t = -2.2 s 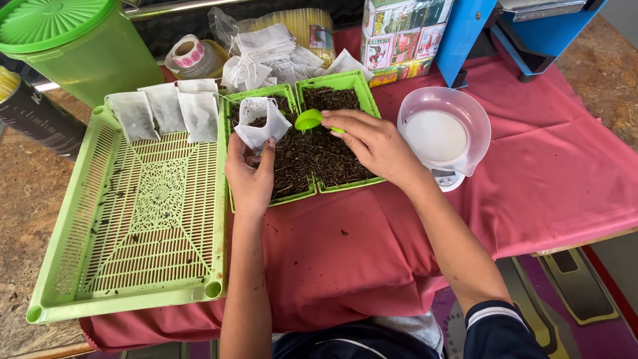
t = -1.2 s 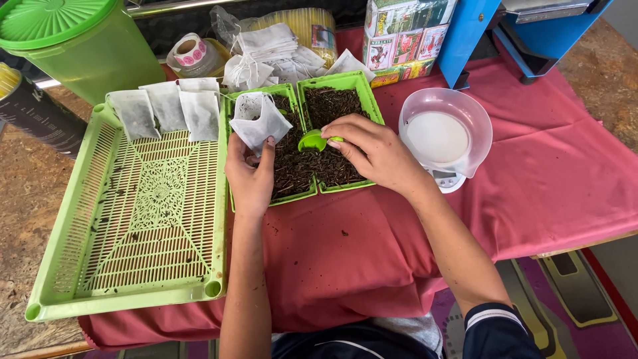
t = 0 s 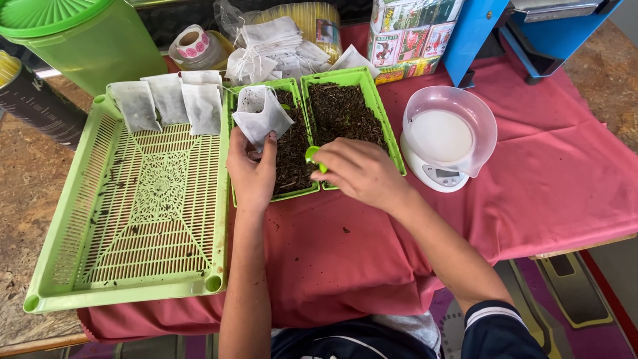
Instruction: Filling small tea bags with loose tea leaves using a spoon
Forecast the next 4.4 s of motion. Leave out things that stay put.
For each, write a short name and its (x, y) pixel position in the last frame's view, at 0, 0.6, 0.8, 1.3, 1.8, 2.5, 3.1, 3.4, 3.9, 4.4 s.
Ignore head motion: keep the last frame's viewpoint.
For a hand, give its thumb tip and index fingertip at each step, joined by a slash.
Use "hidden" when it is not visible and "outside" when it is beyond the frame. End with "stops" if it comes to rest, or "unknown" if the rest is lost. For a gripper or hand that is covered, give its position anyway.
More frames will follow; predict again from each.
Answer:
white tea bag: (261, 115) (260, 114) (261, 114) (260, 115) (263, 115) (262, 114) (263, 115) (263, 115) (264, 116) (283, 129)
green plastic spoon: (316, 158) (323, 153) (334, 134) (343, 135) (336, 122) (322, 125) (363, 139) (360, 139) (360, 151) (342, 140)
left hand: (270, 136)/(260, 136) (269, 136)/(259, 137) (269, 135)/(260, 134) (269, 135)/(259, 134) (271, 136)/(262, 134) (270, 134)/(261, 135) (271, 136)/(261, 133) (271, 137)/(261, 131) (273, 137)/(262, 134) (277, 145)/(272, 130)
right hand: (317, 176)/(309, 159) (321, 162)/(316, 142) (329, 140)/(327, 127) (344, 121)/(345, 113) (344, 120)/(343, 113) (339, 126)/(328, 117) (371, 113)/(364, 116) (351, 119)/(348, 118) (348, 125)/(344, 126) (335, 141)/(334, 135)

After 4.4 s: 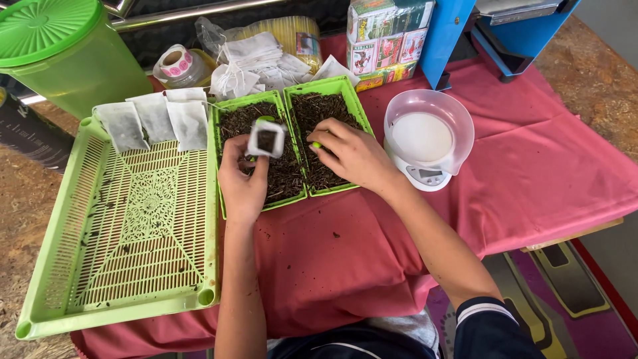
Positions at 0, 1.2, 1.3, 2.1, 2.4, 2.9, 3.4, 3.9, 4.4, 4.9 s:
white tea bag: (266, 139) (280, 138) (284, 145) (276, 130) (257, 124) (274, 130) (285, 149) (327, 115) (338, 122) (350, 120)
green plastic spoon: (315, 146) (345, 110) (345, 109) (343, 108) (333, 145) (325, 141) stops
left hand: (261, 155)/(256, 141) (270, 150)/(267, 136) (272, 149)/(267, 138) (264, 146)/(259, 142) (257, 148)/(246, 140) (277, 154)/(269, 142) (271, 150)/(272, 147) (259, 145)/(248, 131) (256, 146)/(248, 131) (258, 147)/(253, 133)
right hand: (316, 148)/(315, 141) (381, 90)/(364, 98) (383, 89)/(364, 96) (367, 98)/(356, 89) (338, 119)/(347, 93) (305, 155)/(298, 129) (303, 164)/(302, 158) (339, 121)/(343, 110) (348, 121)/(352, 112) (359, 113)/(363, 106)

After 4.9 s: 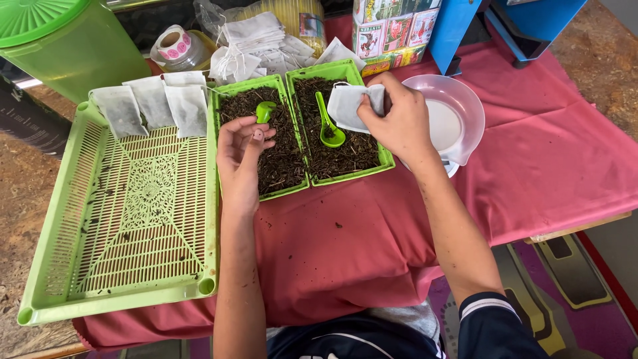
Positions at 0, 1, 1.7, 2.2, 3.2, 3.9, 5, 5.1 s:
white tea bag: (355, 106) (300, 116) (301, 138) (304, 145) stops
left hand: (259, 133)/(253, 118) (288, 138)/(288, 128) (291, 138)/(288, 136) (291, 140)/(289, 135) (292, 138)/(289, 143) (293, 139)/(289, 146) (287, 136)/(287, 141) (287, 137)/(289, 139)
right hand: (364, 99)/(368, 91) (312, 126)/(309, 115) (318, 126)/(312, 122) (314, 134)/(312, 127) (309, 136)/(309, 136) (309, 138)/(310, 136) (312, 130)/(312, 132) (313, 128)/(312, 131)

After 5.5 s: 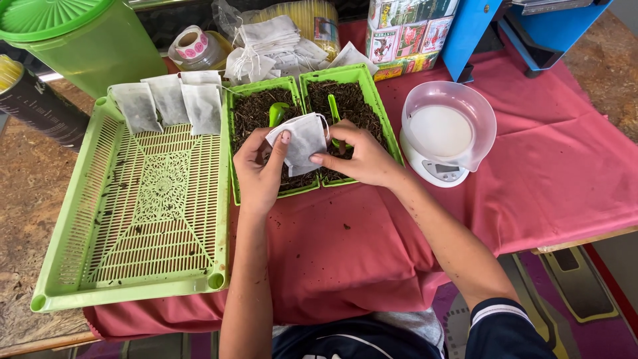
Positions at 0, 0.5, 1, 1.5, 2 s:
white tea bag: (299, 143) (311, 120) (300, 121) (314, 120) (312, 118)
left hand: (285, 137)/(289, 138) (315, 151)/(304, 136) (315, 152)/(303, 138) (310, 147)/(302, 135) (311, 148)/(308, 143)
right hand: (316, 155)/(315, 146) (326, 140)/(323, 128) (322, 147)/(321, 133) (317, 153)/(314, 140) (321, 147)/(317, 130)

